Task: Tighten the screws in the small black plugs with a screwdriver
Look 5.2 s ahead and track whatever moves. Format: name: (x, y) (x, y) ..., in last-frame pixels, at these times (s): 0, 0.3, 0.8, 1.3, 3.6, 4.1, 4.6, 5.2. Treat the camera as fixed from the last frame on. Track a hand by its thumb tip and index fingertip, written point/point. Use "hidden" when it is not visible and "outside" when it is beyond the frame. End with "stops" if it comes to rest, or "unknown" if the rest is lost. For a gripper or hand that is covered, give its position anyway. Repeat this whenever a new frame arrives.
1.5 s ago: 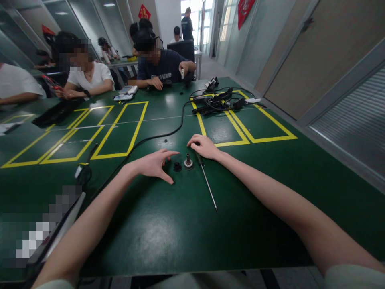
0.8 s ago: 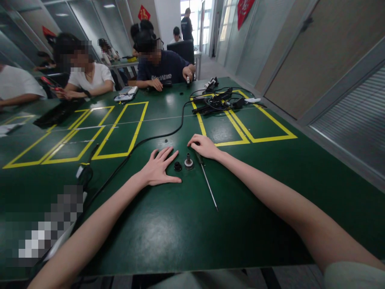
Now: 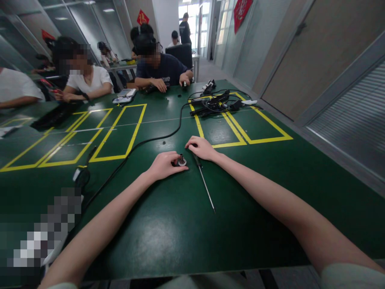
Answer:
small black plug: (175, 162) (149, 150) (114, 146) (110, 148) hidden (113, 143) (113, 142) (116, 145)
silver disc with dark shaft: (182, 161) (155, 148) (119, 145) (118, 146) hidden hidden hidden hidden
left hand: (188, 168)/(176, 167) (162, 153)/(154, 153) (127, 145)/(118, 149) (122, 153)/(113, 153) unknown

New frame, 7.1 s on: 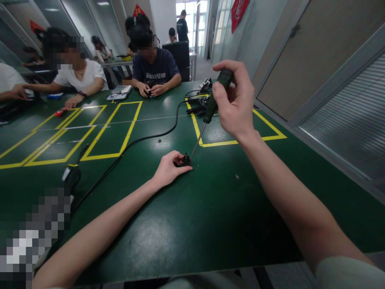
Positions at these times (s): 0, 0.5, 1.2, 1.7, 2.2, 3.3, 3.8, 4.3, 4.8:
screwdriver with dark green handle: (206, 121) (201, 128) stops
left hand: (192, 168)/(184, 163) (192, 168)/(183, 164) (192, 166)/(183, 162) (191, 166)/(184, 162) (190, 165)/(191, 157) stops
right hand: (212, 85)/(210, 73) (203, 96)/(201, 79) (194, 101)/(194, 77) (198, 97)/(197, 79) (200, 98)/(203, 84) (204, 99)/(202, 81) (206, 95)/(201, 80) (210, 95)/(203, 74) (209, 95)/(204, 78)

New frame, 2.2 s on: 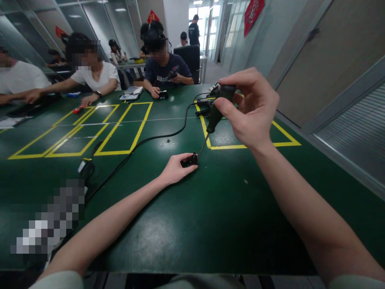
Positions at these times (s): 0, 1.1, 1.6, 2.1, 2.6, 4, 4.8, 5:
right hand: (215, 100)/(218, 86) (218, 102)/(218, 84) (221, 98)/(217, 83) (226, 98)/(220, 78) (224, 98)/(220, 81) (222, 102)/(221, 81) (224, 104)/(224, 78) (226, 102)/(225, 79)

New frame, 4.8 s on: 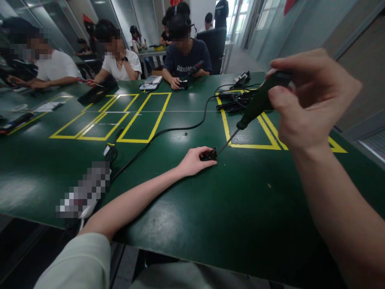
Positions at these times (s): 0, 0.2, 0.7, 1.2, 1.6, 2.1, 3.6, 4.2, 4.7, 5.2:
screwdriver with dark green handle: (240, 127) (240, 126) (237, 125) (237, 125) (237, 126) (239, 124) (239, 129) (238, 130) stops
left hand: (216, 163)/(215, 154) (216, 163)/(215, 154) (216, 163)/(214, 154) (216, 163)/(215, 155) (216, 163)/(215, 155) (216, 158)/(213, 158) (216, 168)/(212, 161) stops
right hand: (264, 94)/(271, 62) (268, 92)/(272, 62) (266, 90)/(272, 60) (265, 93)/(268, 60) (251, 101)/(267, 64) (261, 93)/(263, 66) (259, 98)/(272, 65) (257, 96)/(261, 69) (250, 105)/(259, 77) (265, 94)/(266, 66)

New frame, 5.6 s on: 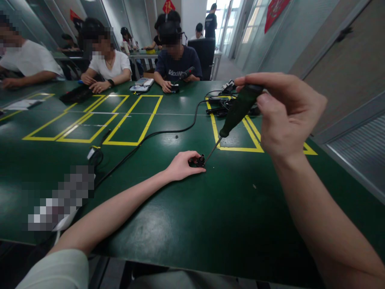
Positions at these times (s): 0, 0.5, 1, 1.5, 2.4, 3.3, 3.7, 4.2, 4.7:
right hand: (251, 99)/(248, 77) (241, 108)/(252, 83) (246, 103)/(253, 77) (250, 102)/(252, 77) (237, 108)/(245, 80) (245, 101)/(251, 75) (250, 100)/(253, 76) (248, 101)/(247, 77) (236, 109)/(247, 80)

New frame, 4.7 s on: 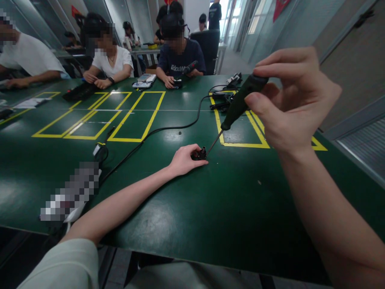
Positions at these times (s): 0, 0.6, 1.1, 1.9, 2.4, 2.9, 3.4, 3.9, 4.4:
screwdriver with dark green handle: (224, 127) (229, 127) (227, 125) (232, 127) (230, 127) (233, 127) (247, 132) (242, 131) (229, 125)
right hand: (243, 102)/(255, 70) (258, 92)/(263, 74) (260, 90)/(252, 74) (264, 90)/(265, 69) (257, 94)/(263, 68) (249, 102)/(261, 60) (253, 99)/(264, 62) (252, 98)/(264, 62) (242, 100)/(256, 66)

